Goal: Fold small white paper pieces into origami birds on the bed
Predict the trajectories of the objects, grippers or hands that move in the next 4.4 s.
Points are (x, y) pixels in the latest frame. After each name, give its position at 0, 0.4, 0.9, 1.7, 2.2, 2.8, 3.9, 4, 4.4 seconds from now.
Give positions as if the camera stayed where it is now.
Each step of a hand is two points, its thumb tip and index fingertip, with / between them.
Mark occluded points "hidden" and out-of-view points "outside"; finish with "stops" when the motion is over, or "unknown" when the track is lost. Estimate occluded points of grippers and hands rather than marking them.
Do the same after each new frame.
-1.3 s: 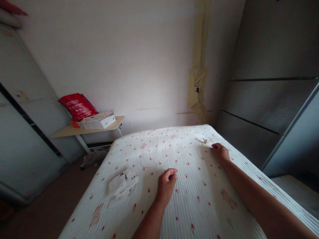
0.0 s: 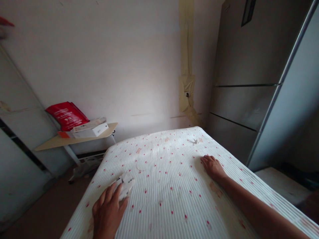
small white origami bird: (194, 142) (194, 142) (195, 141) (169, 179) (170, 188) (171, 197) (171, 191) (171, 190) (170, 185)
left hand: (123, 197)/(122, 186) (126, 198)/(126, 188) (145, 190)/(149, 184) (171, 183)/(171, 180) (168, 192)/(168, 191) (171, 200)/(170, 199) (171, 193)/(171, 192) (170, 191)/(170, 190) (169, 189)/(168, 188)
right hand: (203, 162)/(200, 160) (205, 156)/(202, 156) (196, 142)/(196, 143) (172, 179)/(175, 183) (177, 178)/(177, 185) (179, 199)/(176, 199) (177, 194)/(174, 193) (175, 191)/(173, 192) (176, 182)/(177, 180)

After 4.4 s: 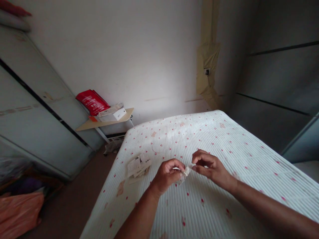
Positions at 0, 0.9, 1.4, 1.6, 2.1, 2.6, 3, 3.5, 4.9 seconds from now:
small white origami bird: (186, 171) (184, 171) (185, 171) (184, 168) (187, 165) (188, 163) stops
left hand: (184, 174)/(183, 173) (187, 174)/(186, 174) (188, 173)/(186, 172) (183, 170)/(183, 168) (186, 168)/(187, 165) (190, 173)/(184, 157) (187, 169)/(184, 163) (190, 170)/(192, 170) (189, 169)/(194, 173)
right hand: (192, 169)/(193, 166) (191, 168)/(189, 169) (191, 168)/(188, 169) (196, 163)/(193, 159) (191, 168)/(189, 168) (193, 161)/(196, 167) (192, 161)/(198, 167) (192, 161)/(196, 168) (192, 163)/(195, 169)

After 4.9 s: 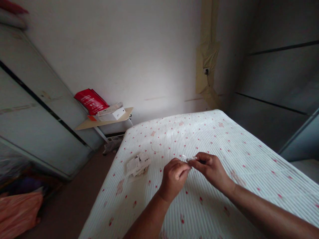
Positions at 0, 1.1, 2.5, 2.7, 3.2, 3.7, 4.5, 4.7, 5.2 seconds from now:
small white origami bird: (188, 160) (192, 158) (213, 125) (214, 125) (215, 125) (212, 126) (212, 125) (213, 124) (193, 145)
left hand: (188, 168)/(193, 171) (194, 166)/(184, 149) (176, 164)/(176, 161) (176, 164)/(176, 161) (176, 165)/(176, 161) (176, 165)/(176, 162) (176, 166)/(176, 162) (176, 166)/(177, 162) (183, 162)/(184, 161)
right hand: (191, 161)/(194, 167) (196, 155)/(197, 160) (216, 126)/(216, 127) (220, 125)/(219, 125) (215, 127)/(216, 127) (213, 128)/(216, 127) (212, 123)/(216, 126) (212, 124)/(214, 124) (193, 142)/(196, 147)

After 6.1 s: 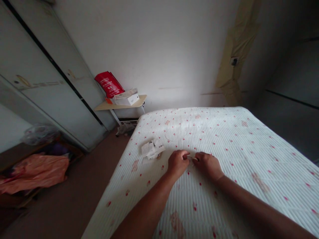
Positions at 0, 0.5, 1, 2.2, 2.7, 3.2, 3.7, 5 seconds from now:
small white origami bird: (192, 158) (196, 158) (195, 158) (196, 156) (196, 157) (194, 156) (195, 152) (234, 120)
left hand: (187, 159)/(190, 154) (190, 159)/(194, 158) (192, 157)/(195, 157) (192, 160)/(196, 155) (190, 159)/(195, 149) (177, 165)/(179, 160) (175, 168)/(178, 166) (177, 166)/(177, 166)
right hand: (196, 159)/(198, 162) (207, 154)/(202, 155) (201, 159)/(198, 163) (207, 157)/(201, 156) (208, 158)/(202, 155) (199, 159)/(199, 160) (199, 154)/(202, 159) (234, 120)/(238, 123)

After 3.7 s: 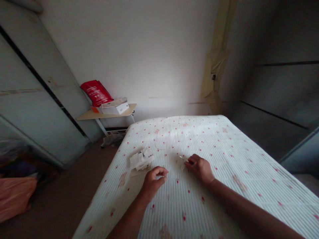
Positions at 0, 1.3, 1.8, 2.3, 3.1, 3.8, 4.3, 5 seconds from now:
small white origami bird: (183, 159) (216, 127) stops
white paper piece with dense small print: (136, 159) (136, 159) (136, 159) (136, 159) (136, 159) (135, 159) (125, 161) (121, 170)
left hand: (165, 178)/(167, 175) (166, 175)/(167, 176) (166, 176)/(167, 176) (168, 178)/(168, 179) (126, 172)/(130, 169) (131, 171)/(137, 160) (120, 167)/(122, 160) (121, 172)/(119, 163)
right hand: (188, 161)/(190, 166) (216, 128)/(220, 130) (257, 133)/(254, 137) (236, 138)/(236, 142) (179, 172)/(179, 176) (176, 174)/(176, 176) stops

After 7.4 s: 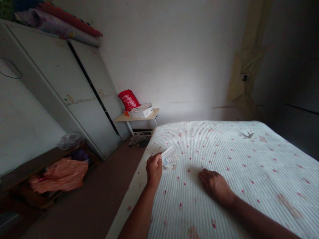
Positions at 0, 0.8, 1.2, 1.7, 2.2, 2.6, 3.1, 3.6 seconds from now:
white paper square with dark picture and text line: (167, 153) (181, 164) (188, 171) (194, 179) stops
left hand: (160, 157)/(163, 155) (173, 165)/(175, 164) (181, 171)/(183, 167) (185, 177)/(188, 170) (185, 177)/(185, 165) (184, 178)/(185, 166) stops
right hand: (202, 178)/(201, 180) (202, 177)/(201, 181) (204, 179)/(202, 180) (207, 172)/(203, 165) (205, 177)/(200, 167) (206, 177)/(199, 169) (206, 178)/(199, 170) (206, 180)/(199, 177)

